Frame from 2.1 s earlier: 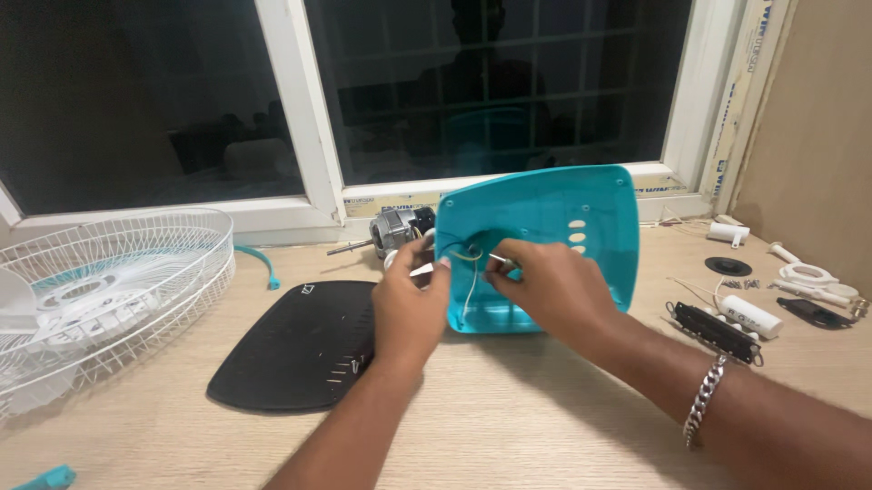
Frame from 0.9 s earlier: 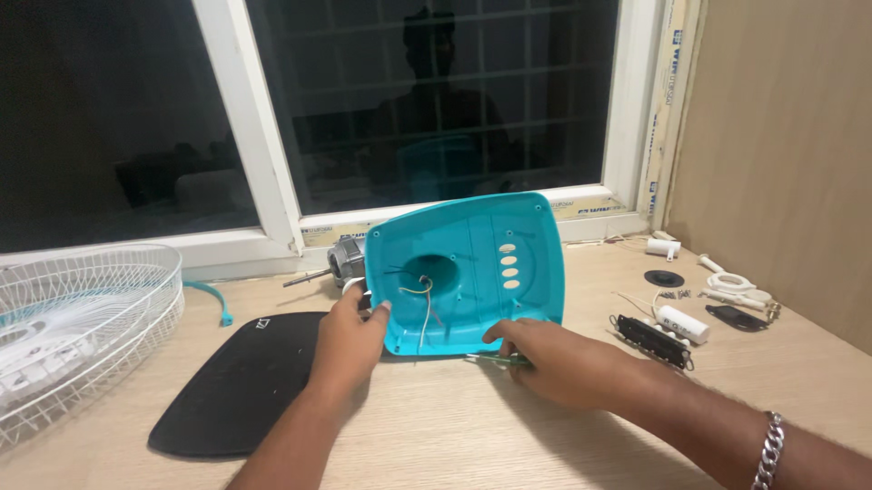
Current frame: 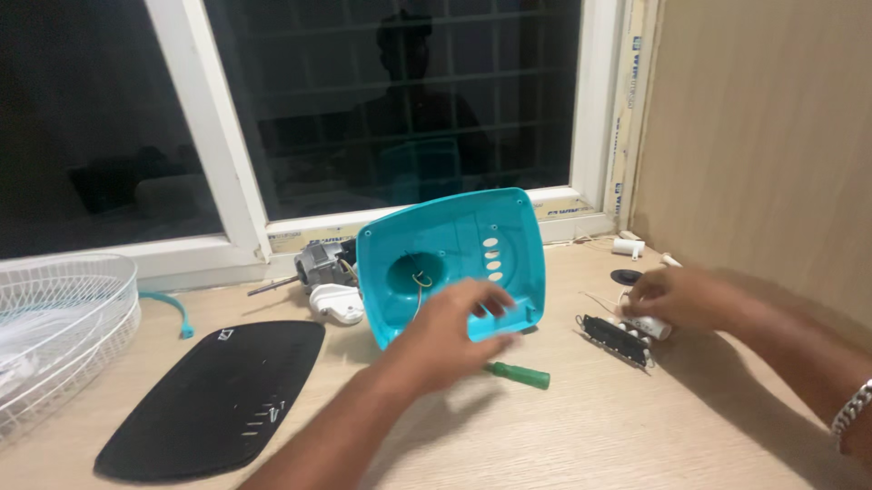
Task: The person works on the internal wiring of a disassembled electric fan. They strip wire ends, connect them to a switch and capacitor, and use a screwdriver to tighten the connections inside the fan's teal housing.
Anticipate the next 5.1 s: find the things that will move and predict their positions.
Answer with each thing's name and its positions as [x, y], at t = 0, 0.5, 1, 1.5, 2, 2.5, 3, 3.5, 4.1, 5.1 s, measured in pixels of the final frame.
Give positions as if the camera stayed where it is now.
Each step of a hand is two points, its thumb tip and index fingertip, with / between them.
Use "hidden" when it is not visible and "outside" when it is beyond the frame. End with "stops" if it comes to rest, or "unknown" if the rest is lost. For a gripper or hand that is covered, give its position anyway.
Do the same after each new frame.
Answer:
white cylindrical capacitor with leads: [649, 324] [625, 237] [476, 307] [467, 344] [456, 346] [451, 364] [460, 363] [471, 364] [493, 359] [482, 357]
left hand: [521, 341]/[514, 308] [524, 333]/[515, 316] [430, 264]/[439, 267] [442, 286]/[445, 291] [450, 293]/[451, 277] [447, 284]/[453, 278] [451, 294]/[455, 281] [449, 294]/[457, 295] [451, 295]/[460, 288] [453, 299]/[454, 295]
right hand: [626, 310]/[637, 301] [627, 231]/[604, 230] [479, 272]/[456, 287] [457, 300]/[450, 279] [477, 280]/[467, 269] [468, 283]/[462, 286] [473, 297]/[468, 290] [469, 293]/[472, 296] [468, 296]/[459, 303] [468, 292]/[460, 298]

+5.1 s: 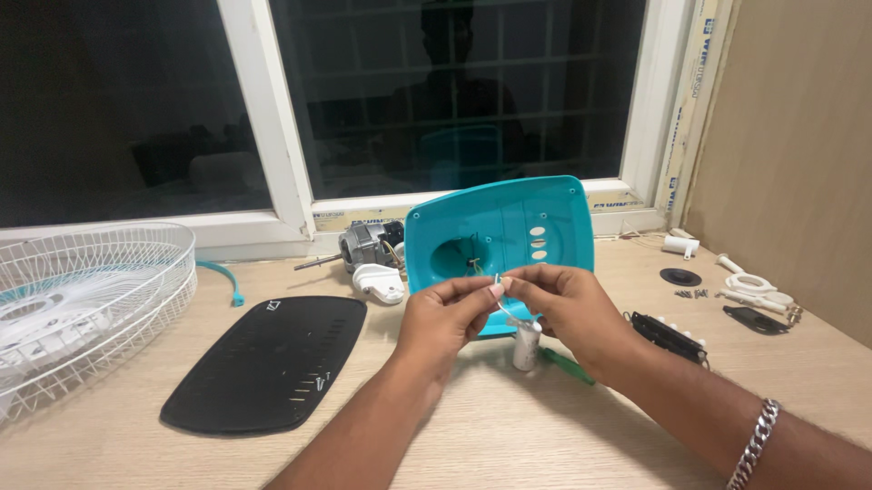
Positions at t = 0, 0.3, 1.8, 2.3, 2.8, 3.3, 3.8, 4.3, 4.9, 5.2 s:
white cylindrical capacitor with leads: [526, 346] [531, 343] [541, 347] [541, 356] [518, 356] [543, 352] [569, 348] [568, 342] [542, 315] [551, 333]
left hand: [496, 287]/[496, 284] [497, 294]/[501, 290] [502, 300]/[501, 275] [486, 296]/[501, 283] [479, 281]/[481, 280] [490, 281]/[507, 300] [481, 291]/[488, 266] [485, 285]/[478, 286] [453, 265]/[450, 249] [470, 291]/[468, 280]
right hand: [510, 282]/[500, 287] [509, 281]/[501, 284] [516, 279]/[511, 291] [508, 288]/[505, 308] [502, 286]/[485, 308] [503, 306]/[505, 298] [515, 275]/[505, 294] [504, 281]/[499, 299] [485, 263]/[482, 276] [482, 280]/[489, 295]

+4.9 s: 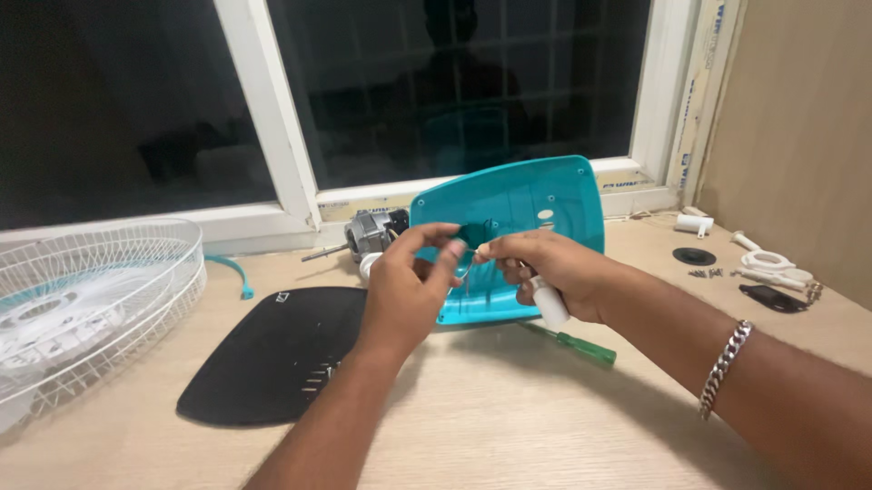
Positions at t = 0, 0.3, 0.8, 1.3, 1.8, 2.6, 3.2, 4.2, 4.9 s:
white cylindrical capacitor with leads: [549, 302] [558, 320] [556, 321] [560, 320] stops
left hand: [457, 253]/[454, 237] [474, 279]/[472, 268] [471, 286]/[471, 260] [466, 282]/[461, 282] [474, 290]/[471, 260] [476, 282]/[477, 290] [482, 289]/[481, 274] [480, 290]/[475, 268] [478, 285]/[483, 294]
right hand: [490, 251]/[487, 264] [487, 268]/[495, 283] [490, 264]/[493, 287] [485, 279]/[484, 280] [501, 266]/[491, 282] [493, 290]/[490, 276] [496, 271]/[490, 293] [501, 271]/[493, 289] [494, 297]/[487, 282]

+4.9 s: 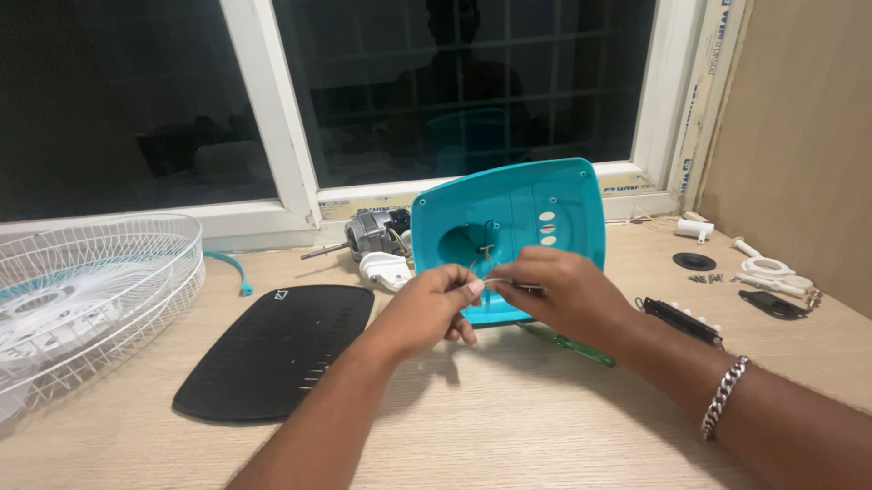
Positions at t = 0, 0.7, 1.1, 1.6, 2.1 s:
left hand: [485, 281]/[489, 291] [484, 281]/[482, 274] [480, 288]/[486, 299] [492, 288]/[492, 279] [480, 289]/[481, 300]
right hand: [500, 294]/[494, 279] [501, 272]/[492, 282] [501, 296]/[495, 283] [503, 270]/[497, 290] [501, 303]/[494, 292]

